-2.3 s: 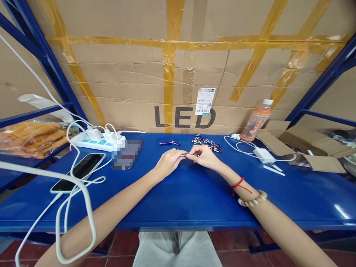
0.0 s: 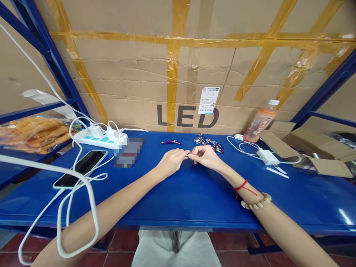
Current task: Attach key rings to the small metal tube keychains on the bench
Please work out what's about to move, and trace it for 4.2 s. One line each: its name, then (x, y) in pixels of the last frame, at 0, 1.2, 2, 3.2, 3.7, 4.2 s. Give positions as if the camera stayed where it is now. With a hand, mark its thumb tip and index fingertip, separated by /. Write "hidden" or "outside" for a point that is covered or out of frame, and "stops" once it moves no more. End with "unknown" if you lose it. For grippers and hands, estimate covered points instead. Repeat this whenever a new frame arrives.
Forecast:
right hand: (185, 158)/(193, 159) (190, 155)/(190, 153) (186, 157)/(192, 158) (190, 152)/(189, 149) (191, 153)/(189, 153) (188, 156)/(190, 158)

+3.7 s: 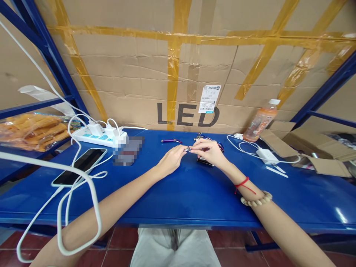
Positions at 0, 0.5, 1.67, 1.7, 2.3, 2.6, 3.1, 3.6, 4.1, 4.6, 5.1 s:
left hand: (185, 152)/(189, 150) (186, 154)/(190, 154) (187, 153)/(188, 149) (187, 153)/(188, 150) (188, 153)/(191, 148) (187, 152)/(190, 151) (185, 152)/(190, 149) (186, 155)/(187, 156) (187, 156)/(185, 158) (187, 155)/(185, 156) (188, 153)/(190, 151)
right hand: (191, 152)/(189, 151) (189, 155)/(190, 156) (186, 153)/(190, 154) (187, 152)/(190, 154) (188, 152)/(192, 152) (188, 152)/(192, 152) (190, 152)/(189, 150) (190, 155)/(191, 157) (187, 157)/(194, 159) (186, 155)/(193, 157) (190, 154)/(192, 152)

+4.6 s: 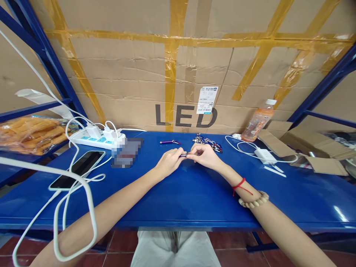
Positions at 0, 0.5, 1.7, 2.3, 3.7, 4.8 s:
left hand: (186, 157)/(184, 157) (186, 154)/(189, 152) (185, 157)/(187, 156) (186, 155)/(190, 150) (184, 157)/(185, 158) (186, 155)/(186, 154)

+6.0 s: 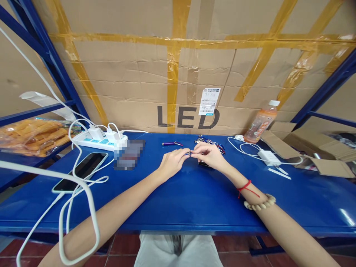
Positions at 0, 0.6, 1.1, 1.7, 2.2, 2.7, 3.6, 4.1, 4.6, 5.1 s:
key ring clasp with short purple cord: (194, 153) (194, 155) (193, 155) (192, 153) (218, 143) hidden hidden hidden hidden hidden
key ring clasp with short blue cord: hidden hidden hidden hidden hidden hidden (215, 146) (216, 144) (193, 148) (200, 150)
right hand: (191, 156)/(192, 156) (191, 159)/(194, 160) (187, 158)/(194, 161) (189, 152)/(193, 155) (216, 143)/(216, 143) (219, 144)/(215, 142) (214, 147)/(214, 147) (215, 143)/(216, 141) (192, 150)/(191, 146) (200, 151)/(200, 151)

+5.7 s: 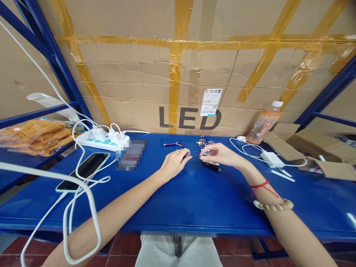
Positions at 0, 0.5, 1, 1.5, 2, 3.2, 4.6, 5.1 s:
key ring clasp with short blue cord: (204, 154) (198, 154) (206, 159) (207, 158) (201, 156) (197, 157) stops
right hand: (201, 159)/(201, 159) (195, 156)/(194, 156) (201, 163)/(204, 159) (205, 163)/(205, 160) (196, 159)/(194, 158) (191, 159)/(197, 162) (194, 156)/(192, 152) (194, 158)/(196, 160)

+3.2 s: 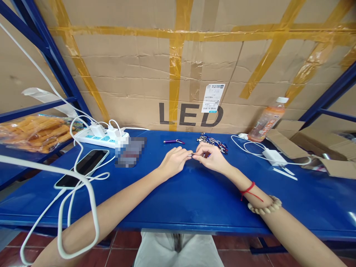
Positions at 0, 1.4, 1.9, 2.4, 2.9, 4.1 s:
right hand: (191, 156)/(197, 160) (194, 153)/(192, 150) (194, 155)/(196, 157) (192, 158)/(200, 161) (190, 156)/(197, 158) (194, 157)/(197, 158)

